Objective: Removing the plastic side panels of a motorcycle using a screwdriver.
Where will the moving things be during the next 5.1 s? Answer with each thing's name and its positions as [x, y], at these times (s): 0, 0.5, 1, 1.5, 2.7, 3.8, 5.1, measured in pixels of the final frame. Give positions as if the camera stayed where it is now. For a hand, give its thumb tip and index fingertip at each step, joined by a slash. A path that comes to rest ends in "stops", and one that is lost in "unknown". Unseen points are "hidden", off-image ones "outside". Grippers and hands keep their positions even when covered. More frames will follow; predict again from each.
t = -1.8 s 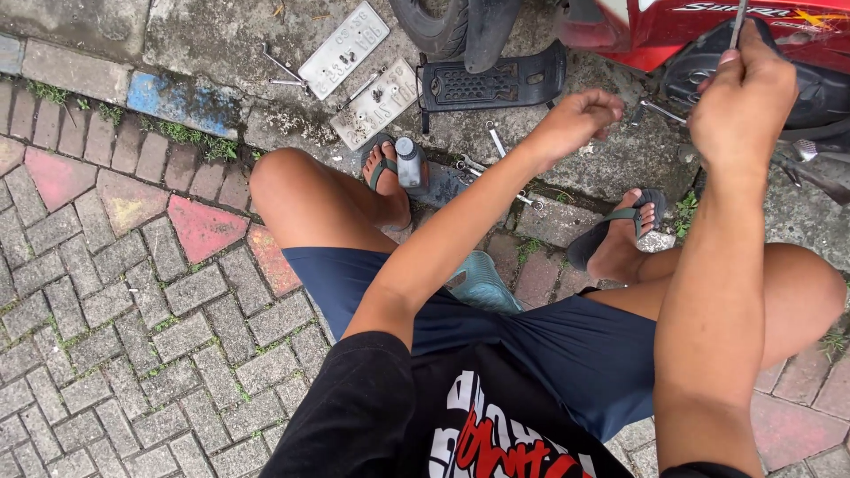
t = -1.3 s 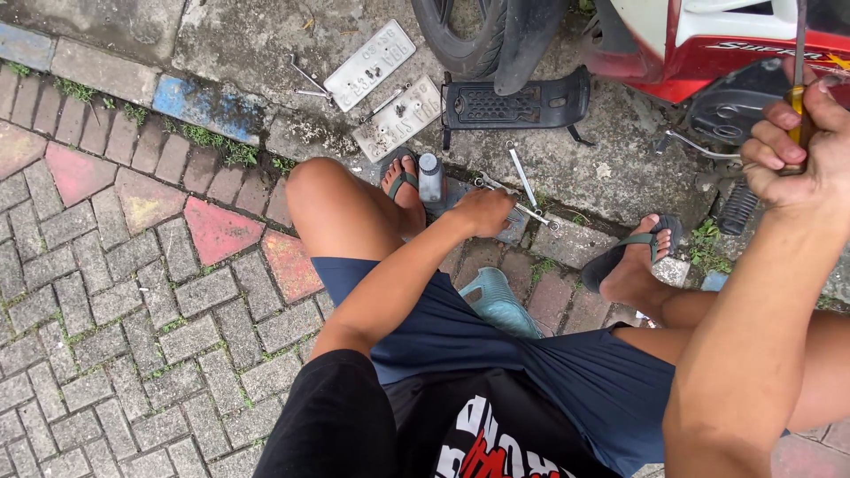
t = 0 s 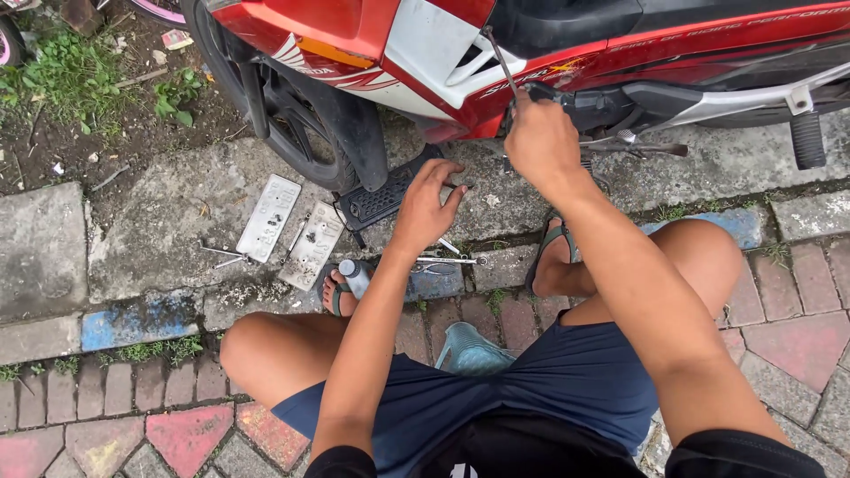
yellow-handled screwdriver: [517, 93] [512, 154] [526, 205] [566, 160] [536, 102] [518, 83] [476, 294]
left hand: [463, 188]/[464, 172] [450, 183]/[448, 167] [485, 86]/[485, 31] [490, 82]/[490, 63] [440, 18]/outside [445, 19]/outside [373, 269]/[370, 245]
right hand: [522, 117]/[521, 90] [527, 170]/[518, 156] [545, 209]/[539, 218] [569, 156]/[552, 154] [546, 124]/[541, 94] [525, 115]/[527, 81] [473, 292]/[473, 293]

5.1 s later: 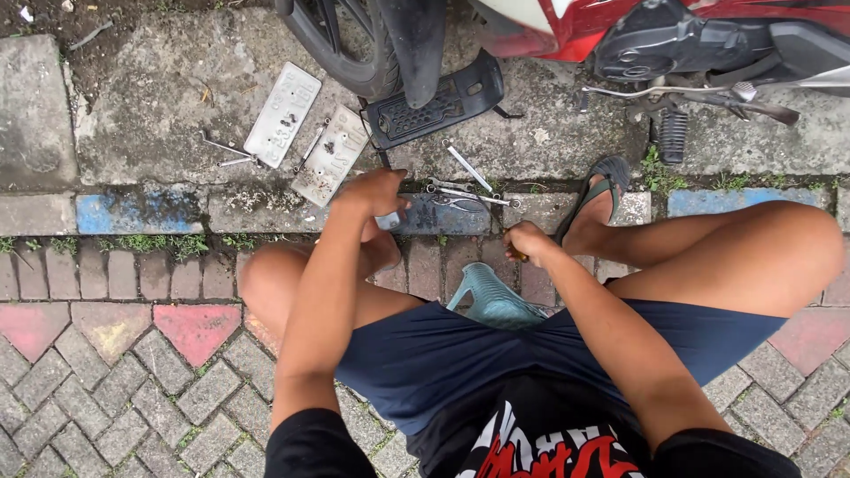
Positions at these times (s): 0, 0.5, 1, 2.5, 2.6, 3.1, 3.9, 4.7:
yellow-handled screwdriver: [509, 242] [449, 195] [304, 104] [247, 132] [251, 134] [258, 132] [273, 130] [315, 130]
left hand: [412, 204]/[409, 175] [370, 111]/[372, 129] [343, 105]/[323, 112] [232, 114]/[222, 107] [237, 118]/[224, 115] [247, 116]/[241, 108] [258, 110]/[255, 99] [313, 110]/[310, 101]
right hand: [505, 239]/[505, 240] [454, 213]/[455, 213] [335, 135]/[334, 131] [484, 179]/[479, 171] [489, 178]/[485, 171] [504, 164]/[497, 157] [524, 153]/[516, 147] [559, 166]/[555, 158]

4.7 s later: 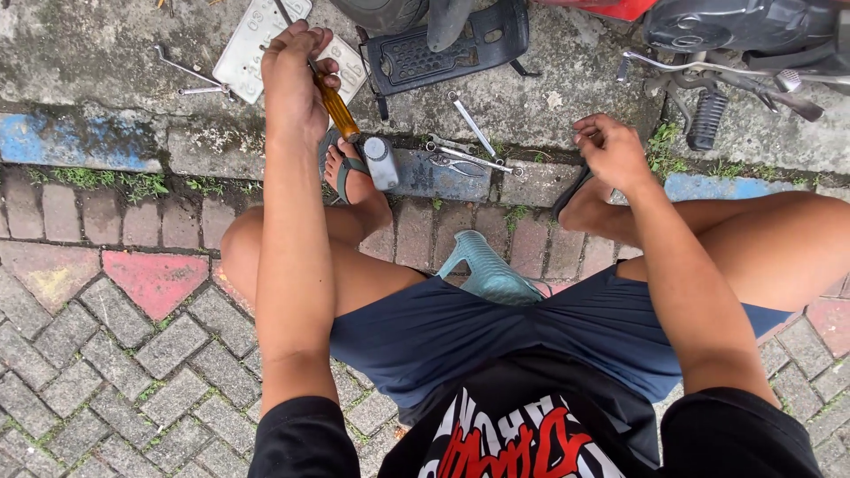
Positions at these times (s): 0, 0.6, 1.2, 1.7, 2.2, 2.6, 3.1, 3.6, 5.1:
yellow-handled screwdriver: [312, 66] [320, 81] [342, 88] [285, 17] outside [306, 15] [426, 153] [477, 167] [509, 94]
left hand: [313, 40]/[307, 27] [317, 61]/[313, 47] [346, 51]/[334, 36] outside outside outside [434, 125]/[429, 126] [475, 151]/[472, 151] [437, 107]/[439, 96]
right hand: [577, 140]/[573, 131] [621, 122]/[601, 114] [551, 138]/[546, 131] [497, 126]/[498, 116] [491, 118]/[494, 109] [471, 125]/[466, 120] [582, 127]/[577, 118] [661, 65]/[655, 52] [666, 59]/[659, 45]

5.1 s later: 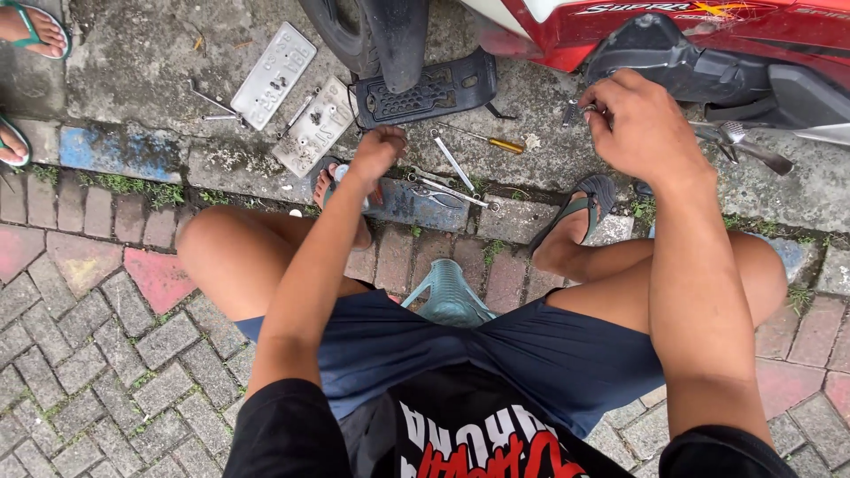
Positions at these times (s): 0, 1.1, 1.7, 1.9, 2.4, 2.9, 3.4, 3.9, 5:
left hand: [401, 147]/[406, 137] [391, 8]/outside outside [381, 1]/outside [386, 10]/outside [382, 21]/outside [410, 27]/outside [422, 11]/outside outside
right hand: [593, 115]/[587, 101] outside outside outside outside outside outside outside outside

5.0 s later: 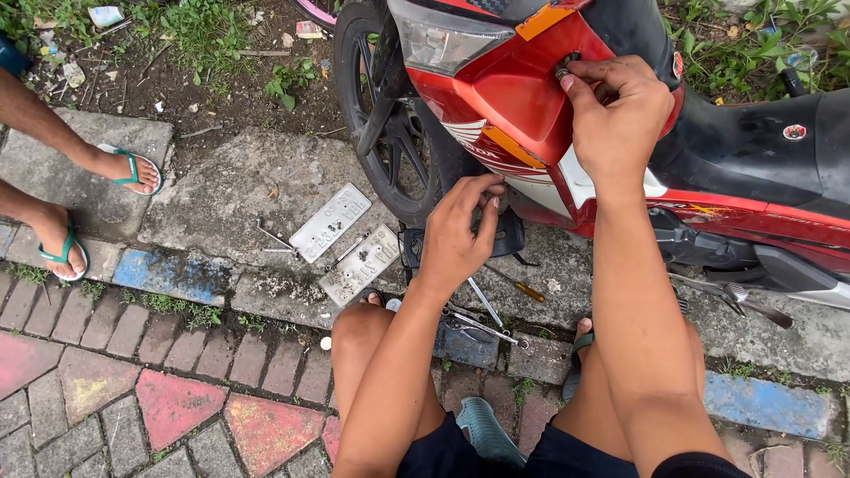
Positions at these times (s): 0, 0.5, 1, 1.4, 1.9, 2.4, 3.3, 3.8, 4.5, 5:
left hand: [493, 200]/[501, 178] [489, 202]/[499, 181] [487, 205]/[496, 184] [494, 203]/[503, 183] [492, 203]/[501, 183] [488, 204]/[498, 184] [492, 204]/[502, 183] [496, 200]/[503, 181] [541, 71]/[547, 85] [556, 72]/[543, 72]
right hand: [570, 75]/[570, 66] [569, 68]/[588, 63] [572, 70]/[579, 70] [568, 69]/[574, 68] [568, 71]/[567, 65] [566, 65]/[578, 63] [567, 65]/[574, 65] [564, 62]/[576, 67] [560, 59]/[594, 70] [604, 56]/[611, 80]

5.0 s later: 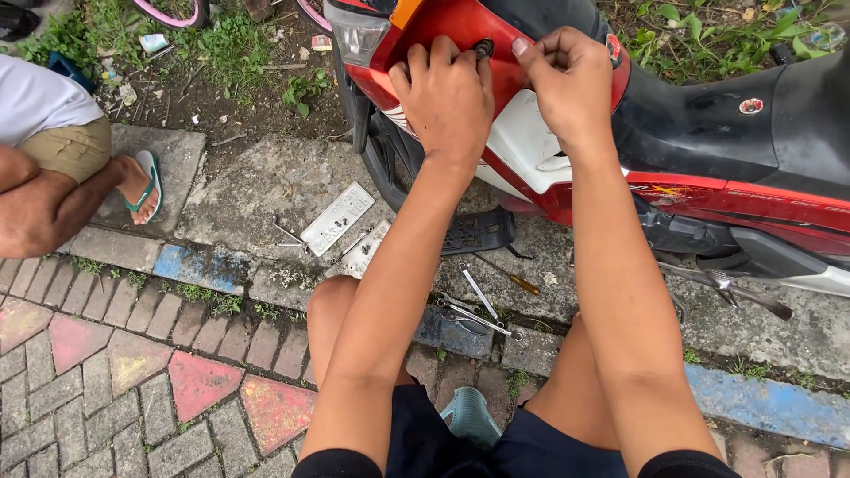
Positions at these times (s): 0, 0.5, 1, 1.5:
right hand: [520, 41]/[529, 63] [590, 49]/[595, 71] [600, 77]/[607, 98] [606, 79]/[614, 102]

